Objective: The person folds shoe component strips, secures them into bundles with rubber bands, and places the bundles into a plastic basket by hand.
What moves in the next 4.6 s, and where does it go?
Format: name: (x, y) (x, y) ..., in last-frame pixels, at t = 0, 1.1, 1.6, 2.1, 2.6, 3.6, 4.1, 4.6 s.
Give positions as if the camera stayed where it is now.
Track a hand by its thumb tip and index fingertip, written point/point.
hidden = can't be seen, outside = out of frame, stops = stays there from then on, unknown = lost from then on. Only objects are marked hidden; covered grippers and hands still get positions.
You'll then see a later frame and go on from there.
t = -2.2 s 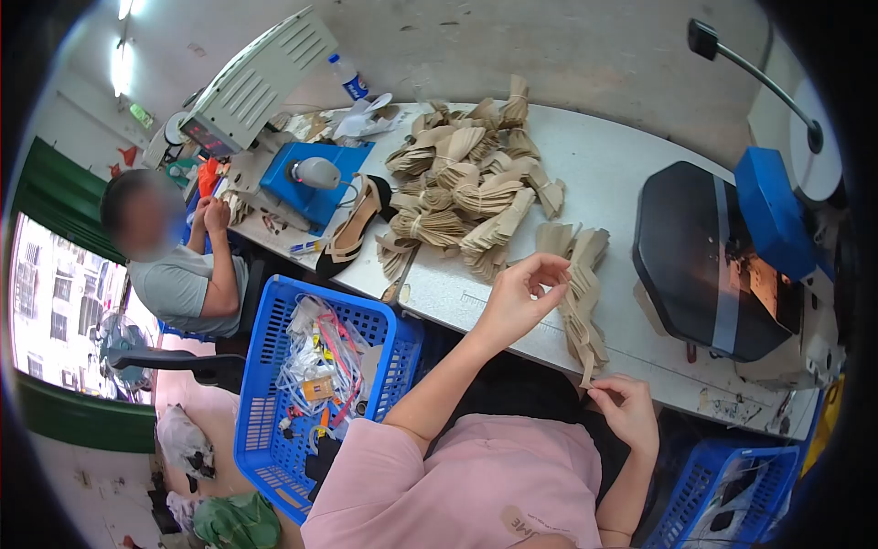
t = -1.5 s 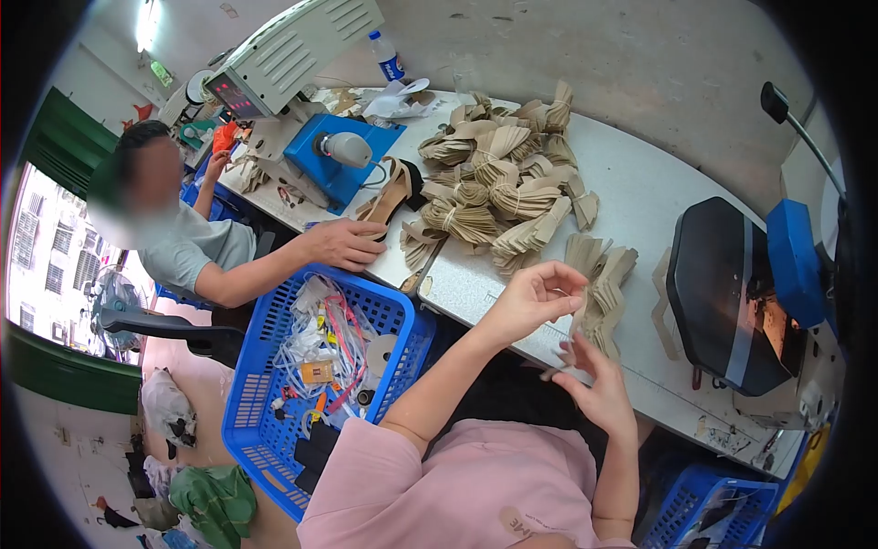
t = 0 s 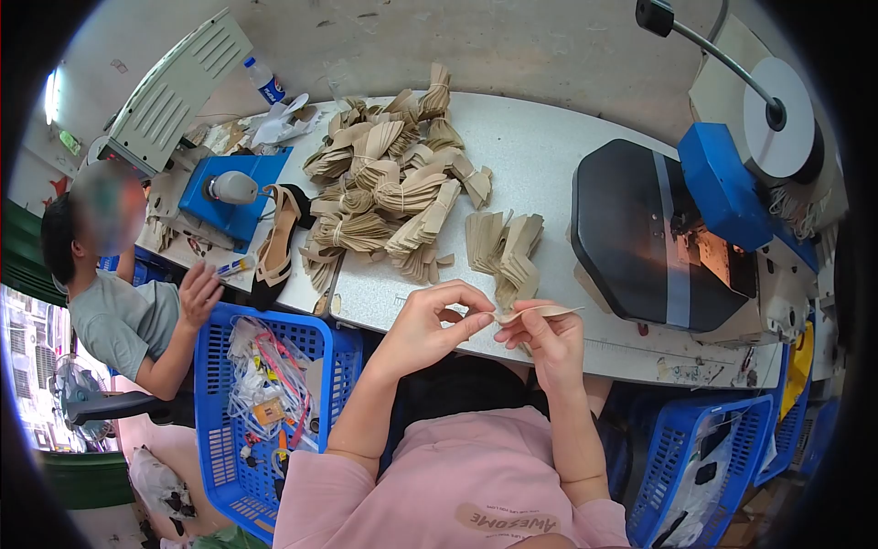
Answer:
single beige zigzag strip: (519, 316) (482, 309) (483, 316) (482, 320) (484, 314) (505, 300) (517, 333) (492, 334)
left hand: (487, 321)/(487, 313) (480, 323)/(487, 305) (475, 316)/(484, 283) (472, 332)/(481, 268) (471, 341)/(486, 264) (481, 350)/(511, 298) (474, 370)/(529, 329) (452, 375)/(500, 336)
right hand: (530, 311)/(509, 304) (534, 277)/(507, 280) (478, 334)/(471, 317) (478, 343)/(476, 340) (484, 348)/(479, 336) (511, 324)/(502, 326) (545, 299)/(533, 291) (559, 294)/(546, 287)

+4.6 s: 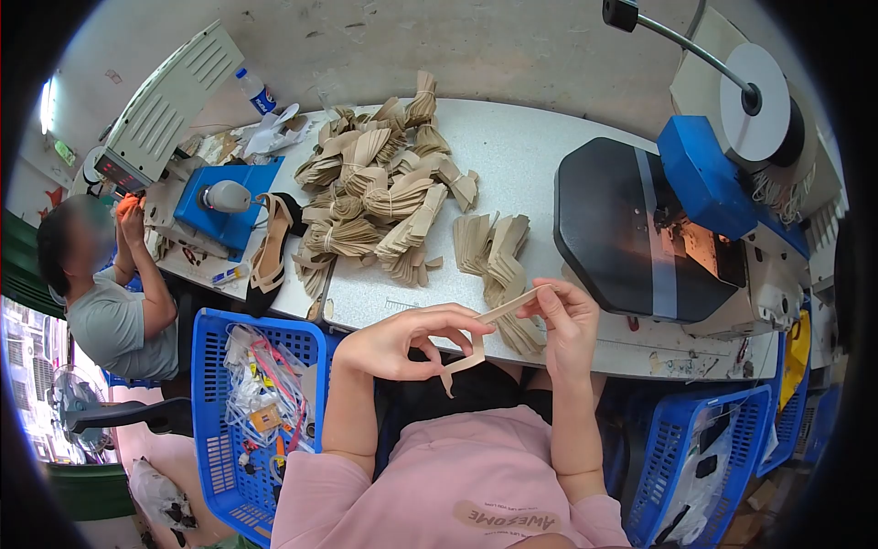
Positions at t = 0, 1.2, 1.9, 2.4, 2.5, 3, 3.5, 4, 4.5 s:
single beige zigzag strip: (477, 329) (447, 267) (467, 258) (478, 253) stops
loose stack of beige zigzag strips: (501, 265) (501, 265) (508, 271) (521, 268) (521, 263) (522, 272) stops
banded bundle of beige strips: (410, 232) (410, 232) (410, 232) (423, 218) (419, 224) (430, 265) (461, 271) (463, 285) (456, 286)
left hand: (440, 372)/(486, 332) (431, 296)/(443, 245) (488, 288)/(491, 248) (434, 237)/(413, 218) (416, 240)/(399, 222) (414, 302)/(413, 275) (397, 255)/(389, 221) (430, 293)/(433, 284) (373, 264)/(373, 262)
right hand: (542, 289)/(530, 283) (655, 503)/(702, 450) (497, 293)/(523, 247) (514, 284)/(542, 249) (508, 287)/(525, 256) (421, 259)/(448, 227) (461, 323)/(478, 256) (470, 342)/(467, 275) (482, 341)/(461, 279)

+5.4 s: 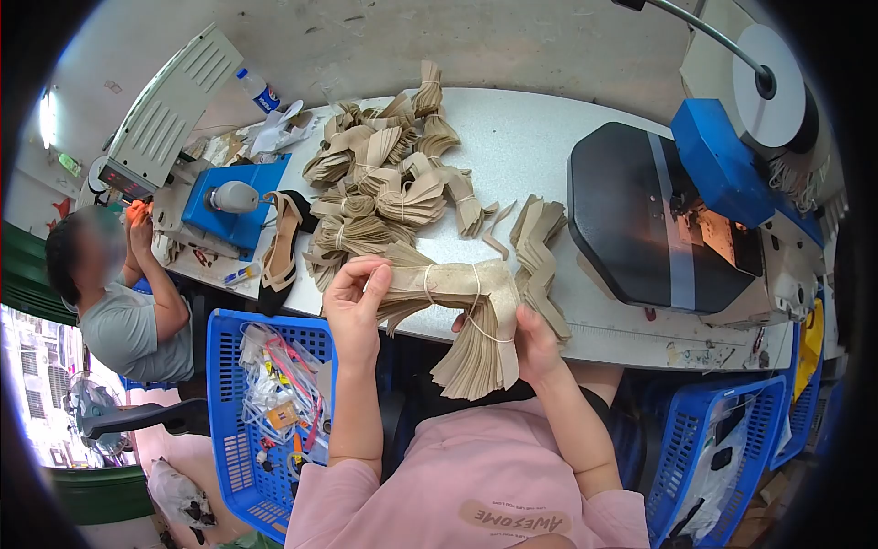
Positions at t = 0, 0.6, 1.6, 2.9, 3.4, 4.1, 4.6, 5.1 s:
banded bundle of beige strips: (473, 291) (450, 306) (352, 385) (258, 402) stops
banded bundle of beige strips: (348, 233) (348, 233) (348, 233) (355, 228) (358, 246) (354, 259) stops
left hand: (385, 271)/(382, 266) (377, 297)/(374, 279) (361, 414)/(343, 347) (355, 233)/(340, 224) (355, 250)/(337, 238) (338, 259)/(332, 245) (346, 234)/(338, 224) (343, 229)/(341, 229)
right hand: (521, 307)/(471, 277) (492, 331)/(458, 281) (364, 386)/(346, 359) (373, 246)/(374, 214) (361, 215)/(356, 194) stops

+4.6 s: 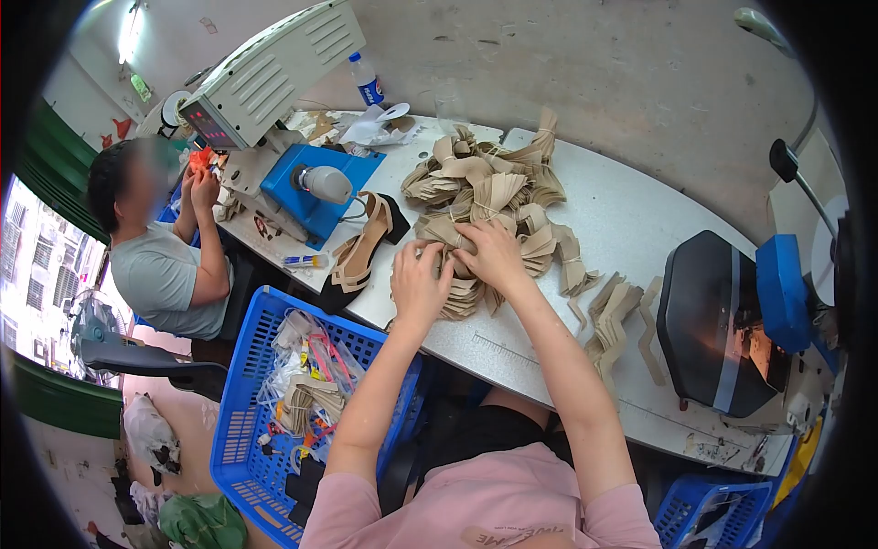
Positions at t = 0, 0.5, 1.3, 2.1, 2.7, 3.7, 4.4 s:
banded bundle of beige strips: (453, 287) (449, 286) (443, 292) (391, 326) (421, 350) (323, 410) (302, 417)
fanned bundle of beige strips: (405, 279) (405, 279) (405, 279) (405, 279) (405, 279) (405, 279) (463, 288)
left hand: (445, 262)/(440, 250) (439, 254)/(436, 254) (433, 257)/(418, 252) (373, 307)/(359, 288) (417, 355)/(415, 337) (319, 413)/(309, 390) (442, 294)/(435, 281)
right hand: (459, 252)/(461, 226) (459, 248)/(460, 230) (460, 249)/(461, 228) (457, 257)/(450, 236) (438, 325)/(433, 319) (501, 283)/(498, 278) (483, 267)/(478, 248)

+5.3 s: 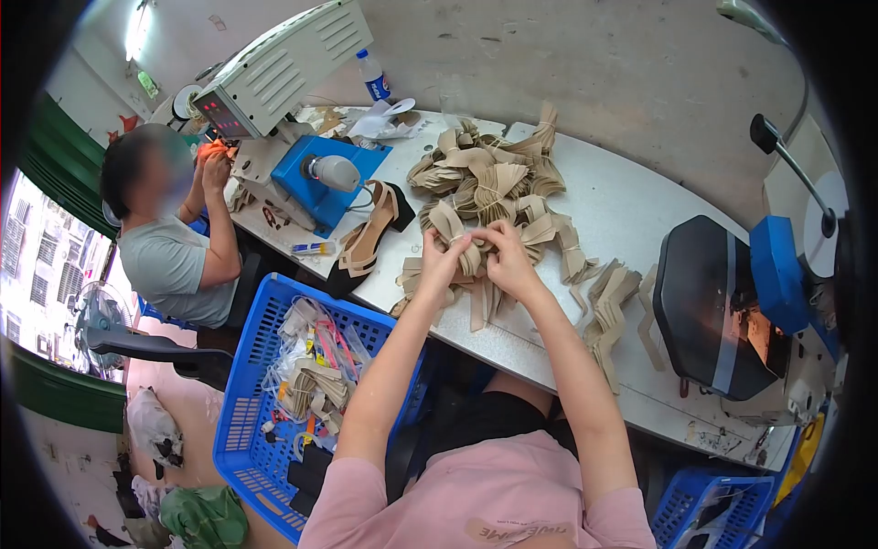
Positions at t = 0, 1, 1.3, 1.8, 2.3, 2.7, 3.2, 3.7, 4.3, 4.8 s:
banded bundle of beige strips: (453, 236) (354, 297) (344, 391) (317, 388) stops
fanned bundle of beige strips: (464, 284) (457, 262) (462, 262) (473, 268) (467, 267) (481, 265) (489, 272) (487, 284) (479, 292) (481, 291)
left hand: (465, 238)/(444, 228) (342, 317)/(361, 282) (337, 392)/(329, 365) (467, 283)/(459, 265) (439, 299)/(436, 293) (466, 281)/(459, 276) (485, 282)/(492, 256) (476, 287)/(485, 268) (463, 292)/(483, 278) (470, 287)/(485, 274)
right hand: (490, 254)/(473, 231) (491, 254)/(480, 237) (481, 259)/(483, 243) (491, 275)/(492, 253) (498, 271)/(497, 248) (505, 274)/(501, 251) (517, 275)/(502, 260) (521, 250)/(508, 241) (523, 246)/(510, 231) (526, 245)/(514, 238)

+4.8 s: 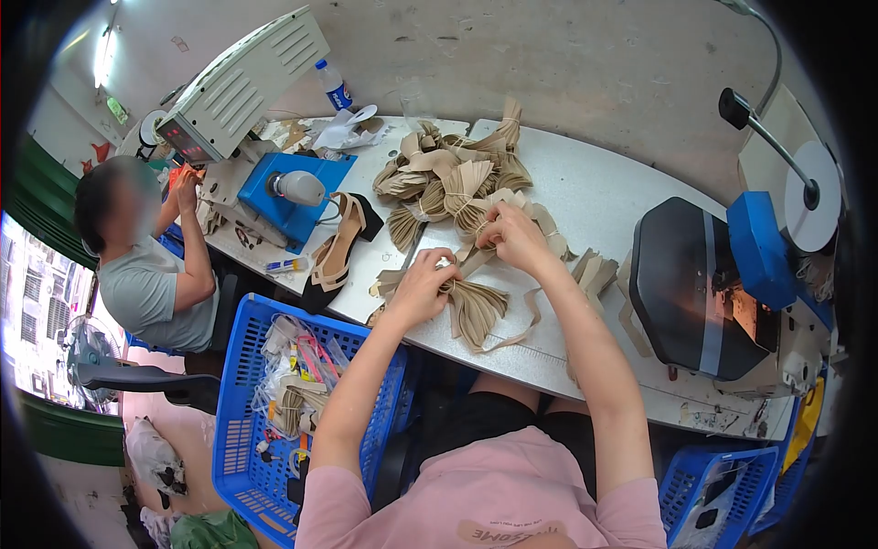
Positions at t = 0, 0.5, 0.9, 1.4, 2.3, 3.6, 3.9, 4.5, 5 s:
bent bundle of beige strips: (525, 222) (518, 206) (524, 202) (516, 222) (525, 204) (528, 188) (531, 188) stops
left hand: (442, 291)/(456, 277) (440, 293)/(454, 285) (429, 295)/(444, 284) (435, 296)/(451, 287) (443, 282)/(444, 269) (477, 221)/(473, 224) (475, 224)/(475, 227) (476, 225)/(471, 228) (478, 233)/(473, 238)
right hand: (495, 244)/(482, 238) (502, 222)/(496, 215) (502, 225)/(486, 212) (457, 276)/(450, 266) (501, 222)/(486, 212) (486, 228)/(489, 223) (489, 227)/(492, 221) (495, 223)/(494, 225) (500, 224)/(496, 224)

